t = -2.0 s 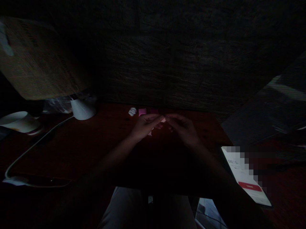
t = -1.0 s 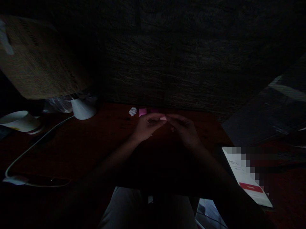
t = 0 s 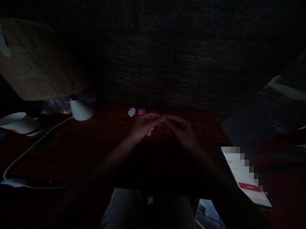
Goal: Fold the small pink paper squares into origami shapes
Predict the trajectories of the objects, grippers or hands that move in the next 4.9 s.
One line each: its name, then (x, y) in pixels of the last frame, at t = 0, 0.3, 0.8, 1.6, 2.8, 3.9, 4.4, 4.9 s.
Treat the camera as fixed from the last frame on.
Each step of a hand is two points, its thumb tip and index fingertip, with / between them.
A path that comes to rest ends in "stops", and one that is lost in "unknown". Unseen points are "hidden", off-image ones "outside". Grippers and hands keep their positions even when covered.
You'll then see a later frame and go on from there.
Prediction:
left hand: (164, 119)/(162, 117) (164, 117)/(163, 116) (164, 117)/(164, 117) (165, 123)/(163, 115) (167, 127)/(163, 118) (164, 119)/(164, 116) stops

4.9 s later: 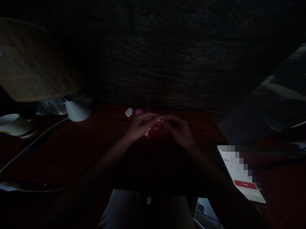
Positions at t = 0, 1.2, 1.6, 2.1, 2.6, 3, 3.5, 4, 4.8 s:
small folded light pink paper: (160, 119) (159, 118) (158, 118) (158, 118) (140, 109) (144, 113) hidden hidden hidden
larger crumpled light pink paper: (148, 132) (148, 132) (148, 132) (148, 132) (148, 132) (148, 132) (148, 132) (140, 128) (146, 130)
left hand: (159, 119)/(160, 117) (160, 118)/(160, 118) (160, 118)/(159, 119) (161, 121)/(160, 118) (141, 102)/(142, 107) (145, 111)/(145, 111) (147, 114)/(144, 118) (143, 115)/(140, 118) (150, 121)/(148, 124)
right hand: (160, 119)/(158, 119) (160, 120)/(158, 118) (160, 121)/(157, 118) (160, 121)/(158, 119) (154, 127)/(152, 127) (149, 128)/(148, 128) (150, 127)/(149, 128) (147, 120)/(142, 121) (151, 121)/(150, 121)

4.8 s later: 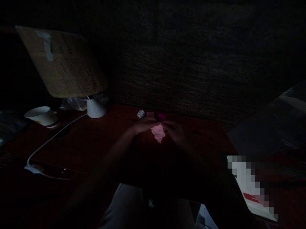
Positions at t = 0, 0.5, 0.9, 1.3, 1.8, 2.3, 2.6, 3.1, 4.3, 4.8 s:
larger crumpled light pink paper: (158, 132) (157, 121) (160, 120) (158, 118) (158, 128) stops
left hand: (161, 124)/(158, 126) (160, 114)/(158, 117) (162, 119)/(161, 118) (158, 112)/(157, 114) (162, 128)/(159, 128) (165, 119)/(162, 119) (166, 119)/(165, 117) (166, 121)/(165, 118) (168, 122)/(166, 119) (169, 121)/(167, 120)
right hand: (161, 124)/(160, 124) (163, 120)/(162, 124) (159, 126)/(160, 128) (163, 121)/(163, 122) (168, 118)/(167, 118) (171, 118)/(170, 115) (170, 119)/(170, 114) (171, 118)/(170, 117) (172, 118)/(170, 116) (169, 118)/(168, 118)

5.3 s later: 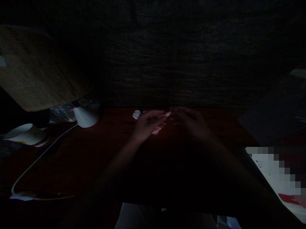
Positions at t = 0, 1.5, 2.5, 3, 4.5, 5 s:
small folded light pink paper: (167, 114) (168, 114) (170, 121) (169, 121) (170, 117) (172, 114)
left hand: (168, 117)/(166, 114) (168, 119)/(167, 113) (172, 120)/(171, 122) (170, 119)/(171, 118) stops
right hand: (172, 108)/(169, 111) (172, 111)/(171, 109) (169, 113)/(169, 110) (169, 112)/(167, 110) (168, 116)/(166, 111) (169, 116)/(167, 108)

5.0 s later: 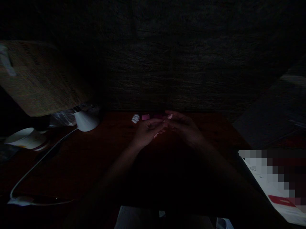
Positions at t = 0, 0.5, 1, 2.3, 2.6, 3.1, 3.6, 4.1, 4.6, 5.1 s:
small folded light pink paper: (169, 118) (168, 119) (168, 121) (165, 118) (165, 118) (165, 116) (162, 117) (165, 120) stops
right hand: (166, 121)/(165, 113) (166, 120)/(164, 114) (164, 121)/(164, 116) (161, 121)/(161, 122) (162, 120)/(161, 121) (163, 119)/(162, 119) (163, 120)/(162, 118) (165, 119)/(163, 115) (165, 120)/(162, 119) (168, 114)/(165, 121)

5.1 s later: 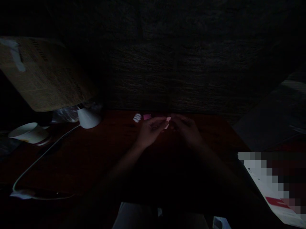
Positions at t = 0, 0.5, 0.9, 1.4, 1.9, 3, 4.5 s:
left hand: (169, 123)/(170, 121) (169, 123)/(169, 121) (170, 125)/(169, 122) (170, 124)/(170, 119) (172, 127)/(172, 125) (172, 129)/(171, 124) (167, 121)/(164, 120)
right hand: (170, 115)/(167, 122) (168, 118)/(165, 121) (167, 120)/(165, 121) (171, 116)/(166, 117) (173, 122)/(166, 125) (172, 119)/(166, 119) (164, 123)/(163, 122)

